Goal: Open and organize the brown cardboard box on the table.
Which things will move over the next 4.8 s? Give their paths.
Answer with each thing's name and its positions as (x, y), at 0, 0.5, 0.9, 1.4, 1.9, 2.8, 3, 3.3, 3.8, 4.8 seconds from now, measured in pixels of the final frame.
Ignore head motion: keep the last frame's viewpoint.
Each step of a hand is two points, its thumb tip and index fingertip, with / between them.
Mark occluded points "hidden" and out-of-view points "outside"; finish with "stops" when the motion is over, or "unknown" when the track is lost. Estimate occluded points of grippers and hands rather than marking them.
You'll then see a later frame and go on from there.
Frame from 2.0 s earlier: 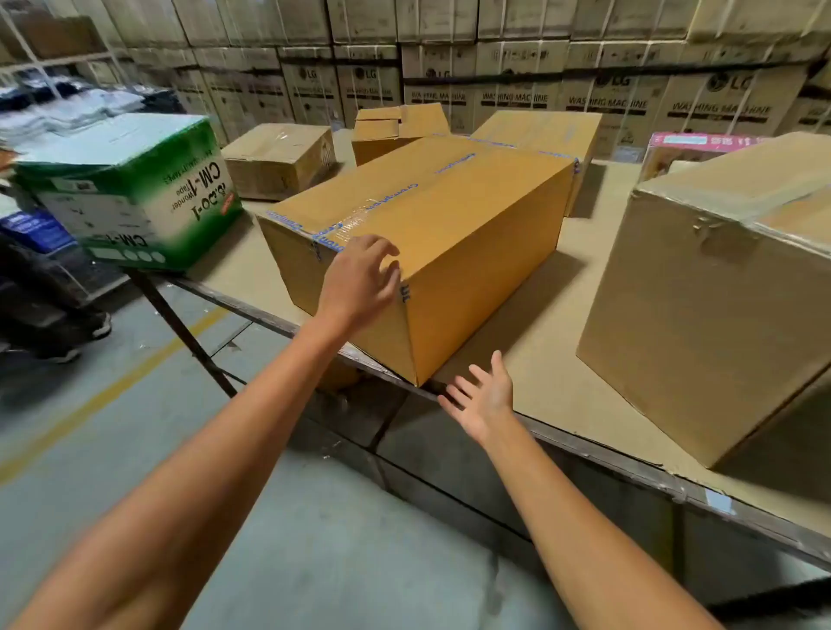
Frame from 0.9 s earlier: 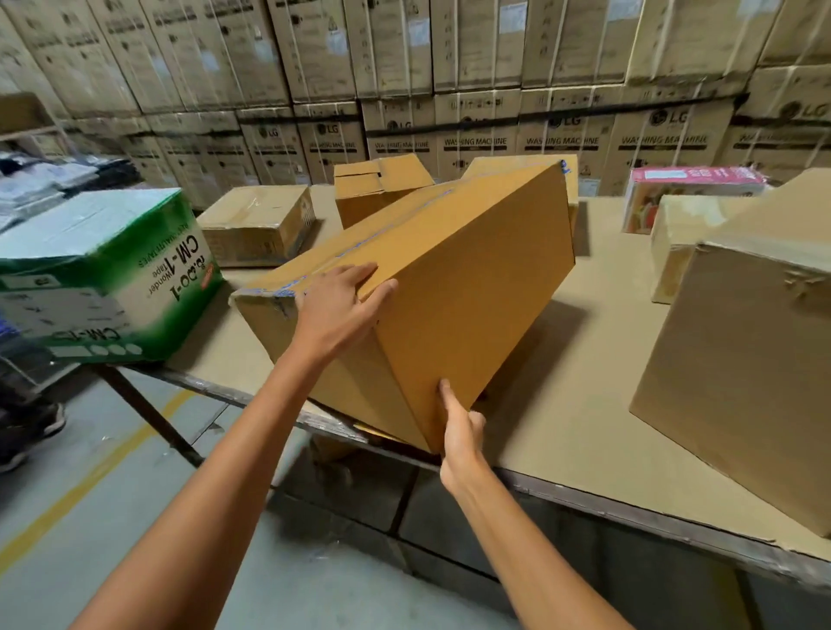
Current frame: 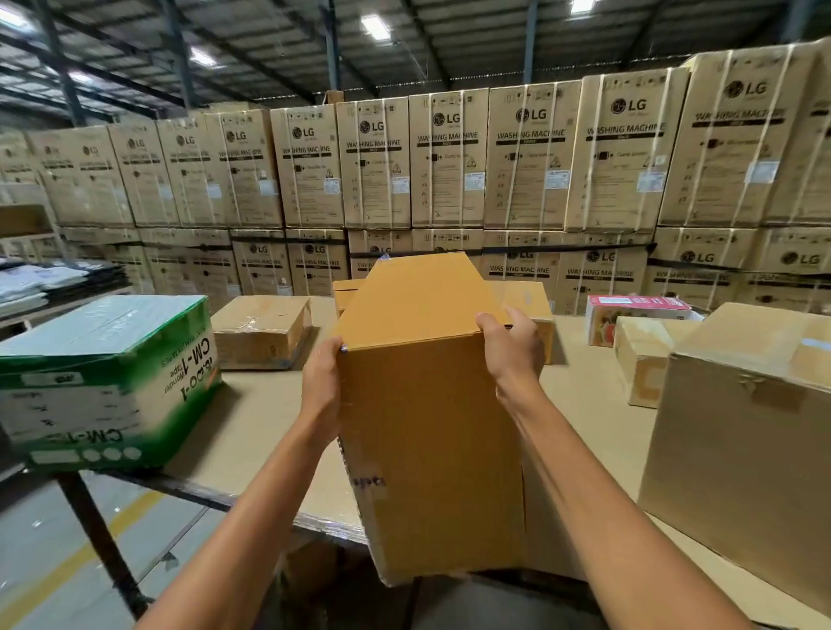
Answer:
large orange-brown cardboard box: (428, 403) (446, 416) (455, 423) (433, 435) (435, 428) (427, 435) (425, 434) (422, 418) (434, 390) (438, 355)
left hand: (338, 330)/(362, 341) (315, 412)/(329, 415) (301, 503)/(318, 487) (309, 400)/(309, 401) (401, 393)/(405, 393) (327, 400)/(323, 411) (336, 395)/(324, 399) (352, 373)/(340, 366) (361, 348)/(359, 347) (383, 324)/(387, 310)
right hand: (486, 312)/(491, 309) (428, 290)/(413, 298) (454, 404)/(467, 381) (414, 428)/(418, 421) (439, 422)/(441, 414) (422, 427)/(434, 403) (413, 420)/(429, 394) (420, 373)/(430, 345) (457, 339)/(456, 331) (458, 318)/(471, 308)

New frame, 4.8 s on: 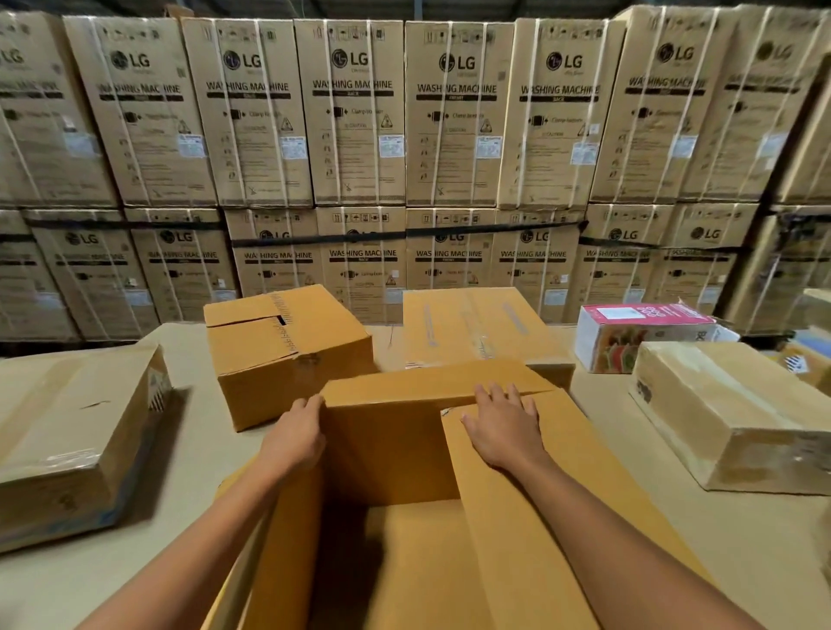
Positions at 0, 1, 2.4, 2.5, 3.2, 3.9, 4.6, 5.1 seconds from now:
large orange-brown cardboard box: (448, 507) outside hidden outside outside hidden hidden hidden
left hand: (315, 430)/(320, 395) (290, 551)/(285, 481) outside outside outside unknown
right hand: (465, 408)/(479, 380) (486, 501)/(494, 455) unknown

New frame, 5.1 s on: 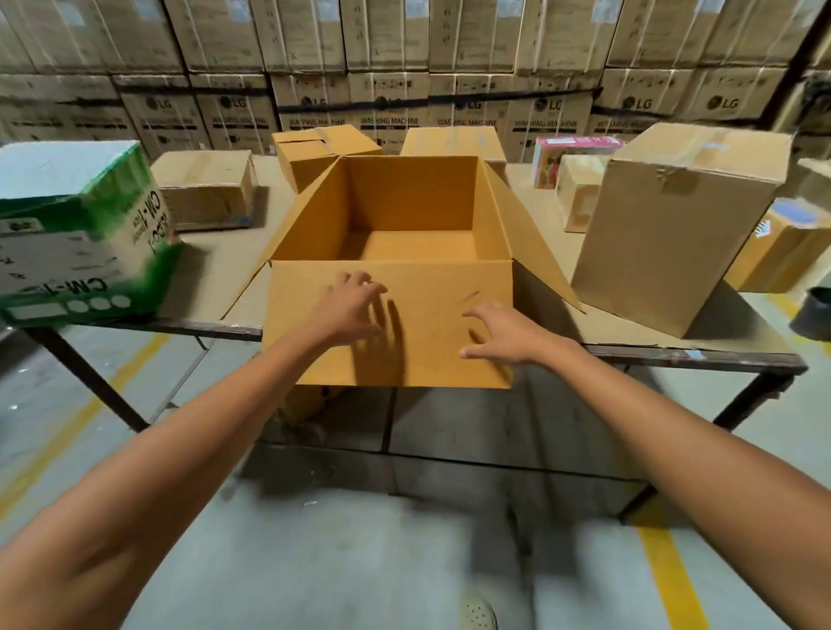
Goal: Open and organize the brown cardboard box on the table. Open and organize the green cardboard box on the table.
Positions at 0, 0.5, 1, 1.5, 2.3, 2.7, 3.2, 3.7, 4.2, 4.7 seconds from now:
large orange-brown cardboard box: (403, 266) (388, 270) (375, 268) (391, 274) stops
green and white CM-1 tape box: (81, 236) (81, 236) (81, 236) (81, 236) (81, 236) (81, 236) (81, 236) (69, 230) (32, 233) (65, 238)
left hand: (383, 331)/(385, 290) (368, 287)/(349, 264) (358, 276)/(337, 247) (336, 253)/(295, 200) (144, 501)/(101, 483) (83, 385)/(49, 373) outside outside outside outside/(11, 207)
right hand: (460, 355)/(466, 310) (470, 283)/(475, 261) (455, 272)/(459, 252) (397, 269)/(421, 229) (199, 486)/(212, 429) (132, 381)/(149, 344) (39, 247)/(60, 225) (48, 182)/(82, 162) (42, 185)/(59, 184) (117, 306)/(135, 314)

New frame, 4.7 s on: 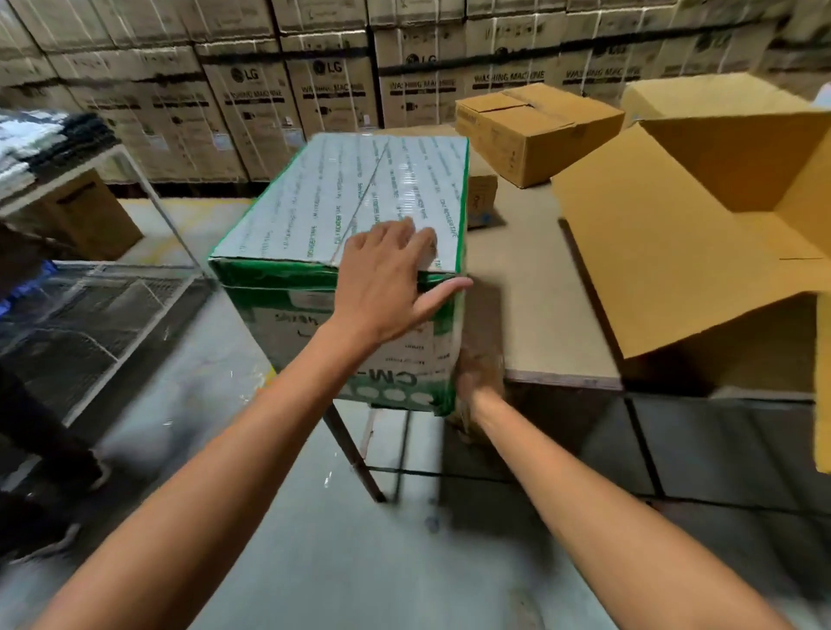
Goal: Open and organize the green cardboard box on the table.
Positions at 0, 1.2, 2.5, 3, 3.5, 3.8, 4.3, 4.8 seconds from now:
green and white CM-1 tape box: (357, 266) (384, 260) (447, 252) (429, 267) (429, 277) (427, 282) (427, 235) (431, 260)
left hand: (465, 276)/(424, 248) (203, 165)/(257, 202) (325, 327)/(333, 327) (329, 168)/(337, 166) (408, 184)/(396, 153) (416, 168)/(405, 132) (394, 63)/(396, 51) (430, 117)/(413, 137)
right hand: (453, 361)/(455, 367) (423, 132)/(457, 150) (371, 230)/(395, 173) (425, 210)/(435, 212) (418, 216)/(432, 216) (462, 165)/(463, 136) (516, 82)/(531, 41) (508, 136)/(502, 139)

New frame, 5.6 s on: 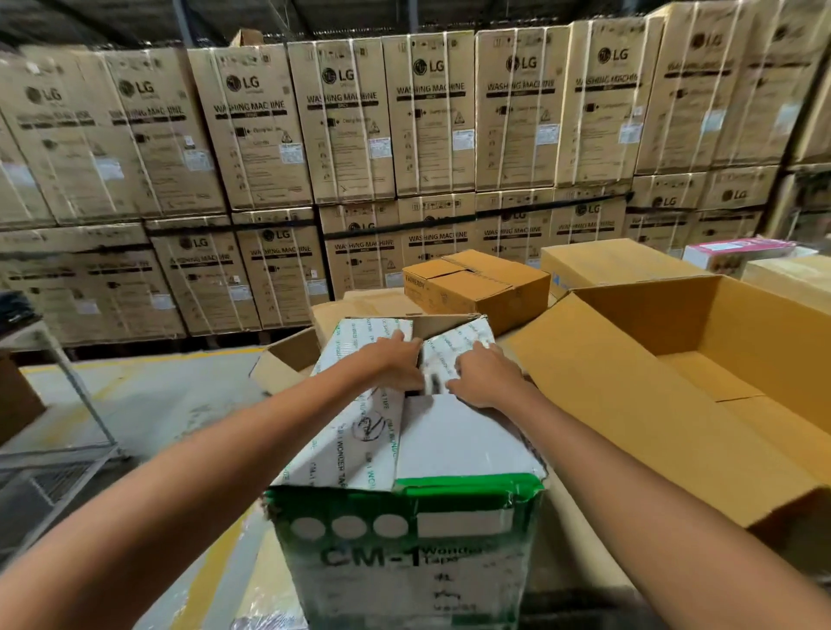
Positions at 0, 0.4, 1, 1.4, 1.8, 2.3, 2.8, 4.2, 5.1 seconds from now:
green and white CM-1 tape box: (405, 474) (415, 460) (417, 453) (430, 458) (427, 459) (406, 458) (393, 448) (422, 459) (411, 454)
left hand: (413, 380)/(416, 346) (391, 388)/(393, 385) (254, 385)/(239, 389) (290, 394)/(314, 390) (296, 388)/(306, 380) (191, 477)/(228, 495) (333, 607)/(341, 563) (331, 386)/(336, 364) (331, 423)/(327, 399)
right hand: (449, 379)/(463, 376) (447, 402)/(465, 403) (443, 403)/(460, 398) (449, 381)/(468, 372) (445, 376)/(477, 356) (479, 485)/(513, 471) outside (434, 376)/(431, 363) (498, 404)/(505, 408)

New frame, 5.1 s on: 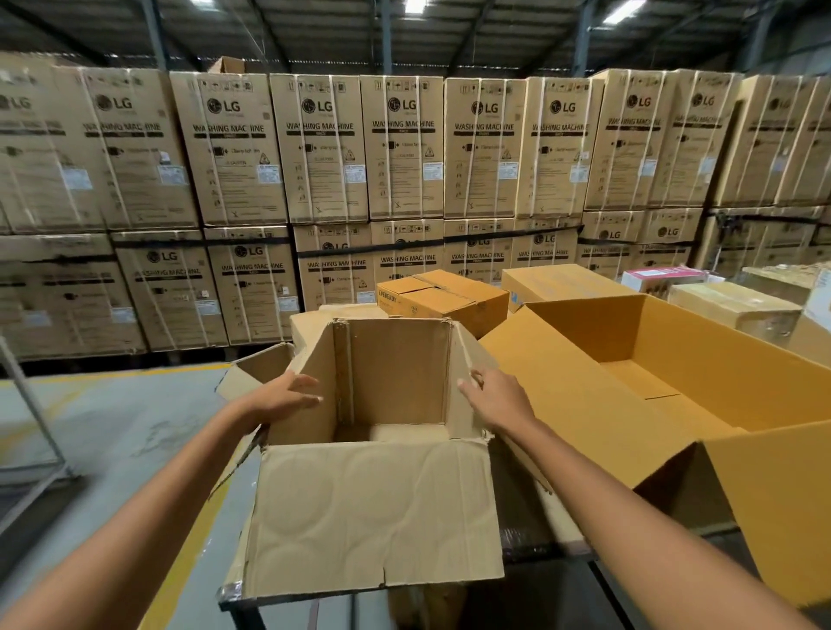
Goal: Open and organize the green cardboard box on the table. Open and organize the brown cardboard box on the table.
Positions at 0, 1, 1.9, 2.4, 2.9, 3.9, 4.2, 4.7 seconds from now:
green and white CM-1 tape box: (383, 448) (369, 454) stops
left hand: (321, 399)/(317, 382) (275, 416)/(283, 417) outside outside outside (184, 398)/(189, 383) (230, 356)/(236, 342) (309, 310)/(317, 301)
right hand: (459, 380)/(465, 386) (437, 418)/(434, 422) outside outside outside/(149, 568) (192, 410)/(230, 394) (230, 364)/(263, 351) (315, 327)/(334, 322)

